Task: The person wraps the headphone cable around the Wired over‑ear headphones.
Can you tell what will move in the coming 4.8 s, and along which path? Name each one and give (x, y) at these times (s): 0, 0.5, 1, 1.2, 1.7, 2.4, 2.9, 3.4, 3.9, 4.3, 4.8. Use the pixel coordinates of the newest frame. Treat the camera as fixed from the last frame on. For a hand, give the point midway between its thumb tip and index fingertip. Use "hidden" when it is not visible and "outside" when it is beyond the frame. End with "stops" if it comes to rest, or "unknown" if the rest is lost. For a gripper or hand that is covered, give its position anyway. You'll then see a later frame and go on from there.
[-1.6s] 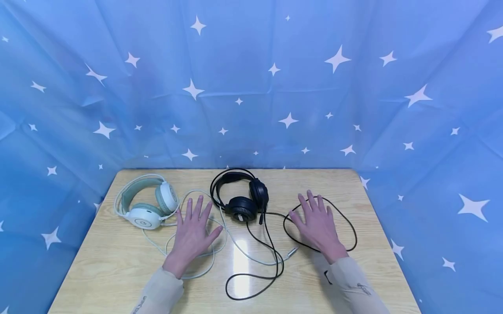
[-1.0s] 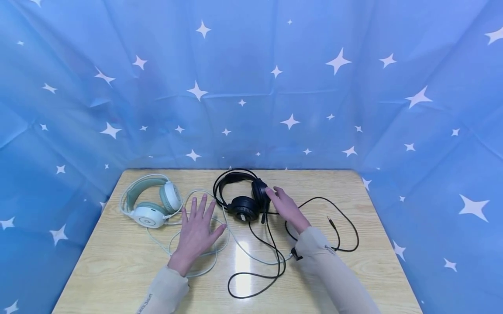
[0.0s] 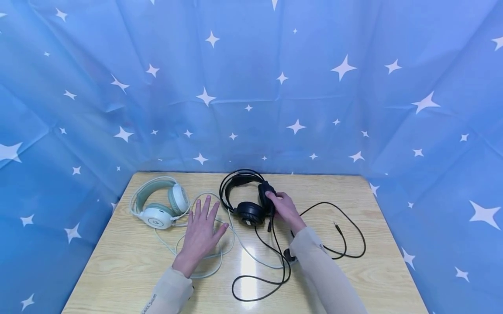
black wired over-ear headphones: (248, 198) (256, 189) (258, 191) (254, 194) (251, 199) (249, 203) (247, 200) (251, 208) (246, 204) (232, 190) (219, 179)
left hand: (228, 214) (226, 192) (230, 165) (237, 169) (233, 181) (234, 192) (229, 185) (238, 197) (225, 187) (205, 182) (188, 181)
right hand: (277, 193) (289, 190) (295, 194) (291, 196) (287, 196) (286, 201) (283, 198) (279, 198) (285, 191) (296, 202) (295, 213)

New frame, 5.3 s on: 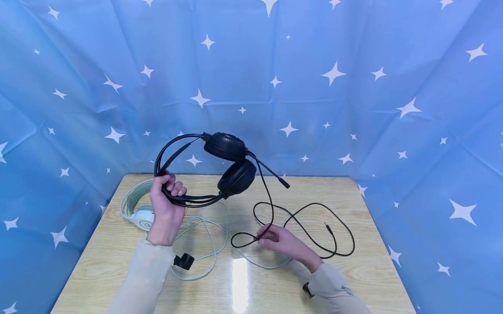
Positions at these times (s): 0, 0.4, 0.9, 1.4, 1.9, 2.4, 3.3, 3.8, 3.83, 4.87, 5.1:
black wired over-ear headphones: (207, 170) (196, 165) (162, 156) (195, 163) (205, 166) (195, 169) (222, 205) (225, 209) (225, 208) (237, 220) (234, 204)
left hand: (174, 178) (164, 178) (138, 175) (163, 176) (171, 177) (169, 176) (205, 187) (210, 190) (210, 190) (201, 190) (197, 183)
right hand: (265, 240) (268, 238) (297, 234) (278, 203) (278, 208) (283, 212) (271, 204) (265, 202) stops

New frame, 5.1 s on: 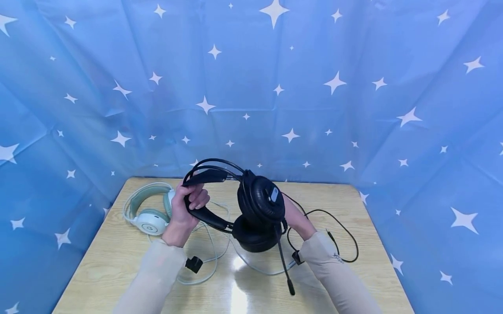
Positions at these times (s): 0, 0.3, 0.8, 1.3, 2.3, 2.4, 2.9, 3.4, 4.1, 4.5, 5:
black wired over-ear headphones: (237, 207) (236, 200) (241, 188) (242, 185) (234, 184) (235, 185) (234, 189) (226, 187) (230, 192) (237, 203) (236, 208)
left hand: (202, 186) (201, 186) (207, 188) (209, 186) (209, 184) (209, 185) (208, 186) (202, 185) (211, 188) (219, 191) (220, 195)

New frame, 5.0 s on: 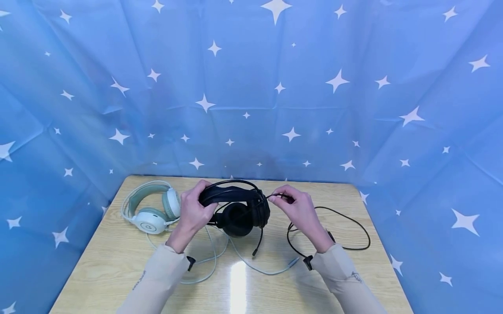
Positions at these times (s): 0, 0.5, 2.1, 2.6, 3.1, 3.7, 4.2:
black wired over-ear headphones: (236, 208) (239, 216) (252, 224) (250, 212) (249, 196) (243, 191) (245, 192)
right hand: (277, 198) (280, 200) (275, 204) (269, 206) (262, 237) (251, 239) (250, 240)

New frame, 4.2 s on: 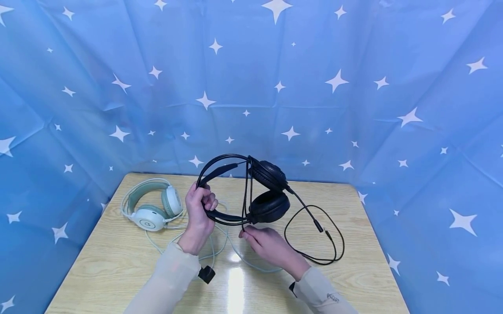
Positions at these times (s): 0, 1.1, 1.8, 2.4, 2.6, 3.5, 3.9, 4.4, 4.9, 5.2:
black wired over-ear headphones: (244, 190) (240, 200) (240, 207) (240, 217) (240, 218) (240, 226) (243, 227) (245, 227) (252, 215) (253, 207)
left hand: (213, 191) (219, 193) (225, 197) (226, 201) (224, 201) (219, 204) (218, 204) (215, 203) (216, 199) (215, 198)
right hand: (249, 237) (261, 238) (276, 225) (276, 211) (278, 206) (280, 194) (273, 196) (272, 205) (276, 201) (269, 217)

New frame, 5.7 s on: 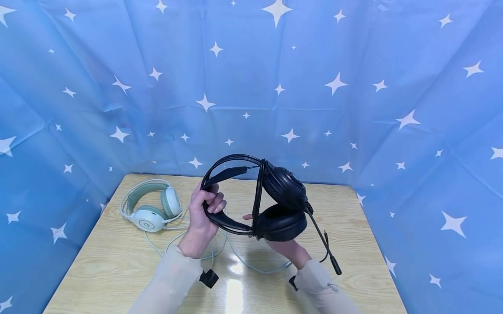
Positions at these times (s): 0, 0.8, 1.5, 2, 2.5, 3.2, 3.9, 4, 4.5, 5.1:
black wired over-ear headphones: (255, 198) (249, 192) (237, 189) (231, 190) (230, 194) (238, 201) (239, 213) (240, 215) (241, 219) (241, 225)
left hand: (216, 195) (216, 193) (212, 191) (211, 191) (214, 193) (224, 197) (224, 202) (224, 202) (225, 205) (221, 208)
right hand: (256, 224) (246, 236) (256, 244) (264, 238) (275, 231) (273, 220) (284, 208) (284, 206) (283, 203) (284, 194)

